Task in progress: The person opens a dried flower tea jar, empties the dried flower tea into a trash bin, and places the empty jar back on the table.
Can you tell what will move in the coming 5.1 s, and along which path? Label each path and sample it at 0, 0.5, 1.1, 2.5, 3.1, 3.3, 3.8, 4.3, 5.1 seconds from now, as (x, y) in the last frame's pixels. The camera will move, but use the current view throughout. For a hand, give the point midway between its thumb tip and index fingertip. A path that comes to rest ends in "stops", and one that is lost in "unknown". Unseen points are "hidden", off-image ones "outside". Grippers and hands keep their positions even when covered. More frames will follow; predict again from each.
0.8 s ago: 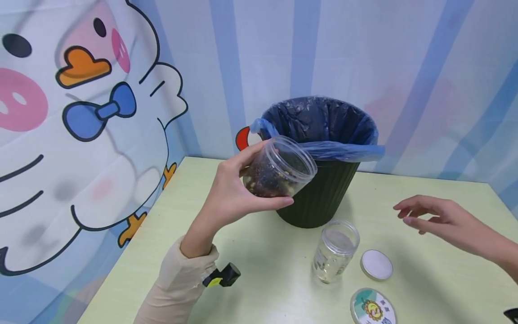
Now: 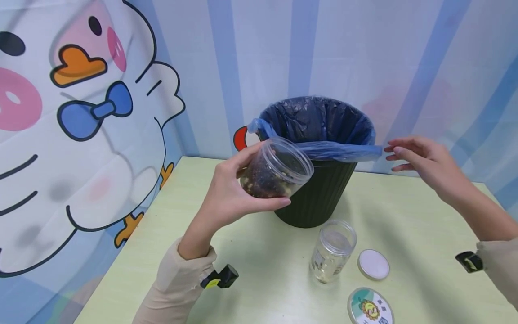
wide clear plastic tea jar: (276, 170) (272, 163) (269, 145) (267, 106) (272, 106) (273, 105) (277, 102) (280, 106) (281, 108)
left hand: (277, 171) (273, 164) (271, 149) (269, 110) (274, 110) (276, 109) (280, 107) (283, 111) (283, 111)
right hand: (379, 148) (365, 127) (356, 116) (353, 119) stops

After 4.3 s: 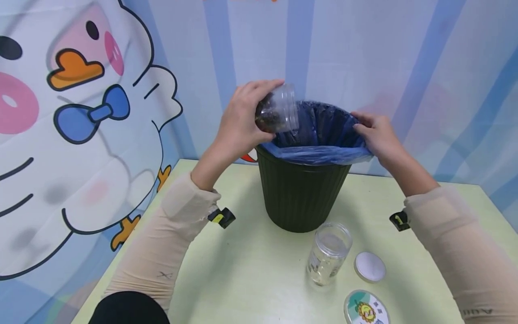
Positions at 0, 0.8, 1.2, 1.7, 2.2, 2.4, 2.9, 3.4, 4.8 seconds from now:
wide clear plastic tea jar: (276, 110) (277, 111) (280, 113) (282, 114) (285, 115) (286, 116) (288, 117) (291, 119) (294, 121)
left hand: (279, 114) (279, 114) (280, 114) (279, 114) (279, 114) (280, 115) (280, 115) (281, 113) (295, 115)

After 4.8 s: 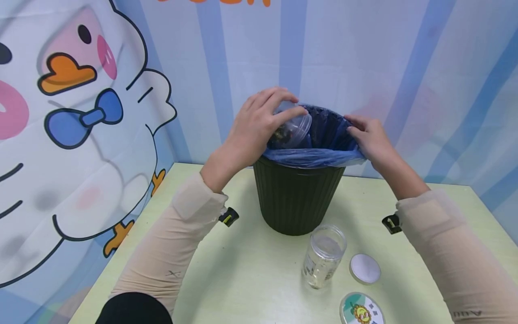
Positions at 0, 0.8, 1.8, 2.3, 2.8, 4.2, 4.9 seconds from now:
wide clear plastic tea jar: (288, 124) (290, 123) (293, 122) (296, 123) (293, 122) (289, 122) (277, 116)
left hand: (288, 118) (289, 117) (294, 121) (295, 121) (292, 120) (288, 117) (269, 112)

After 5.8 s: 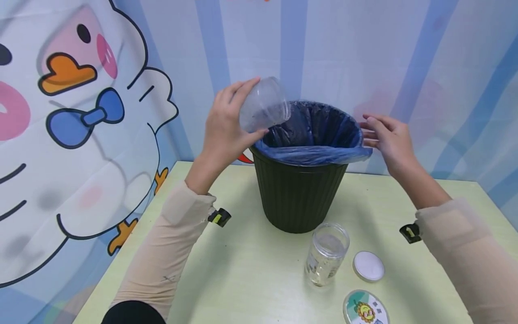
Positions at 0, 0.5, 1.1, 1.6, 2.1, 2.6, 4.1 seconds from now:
wide clear plastic tea jar: (264, 105) (253, 104) (235, 110) (224, 129) (221, 160) (227, 193) (267, 266)
left hand: (264, 110) (254, 109) (238, 116) (226, 132) (224, 161) (231, 192) (269, 260)
right hand: (356, 120) (362, 126) (368, 136) (374, 149) (383, 164) (387, 176) (374, 223)

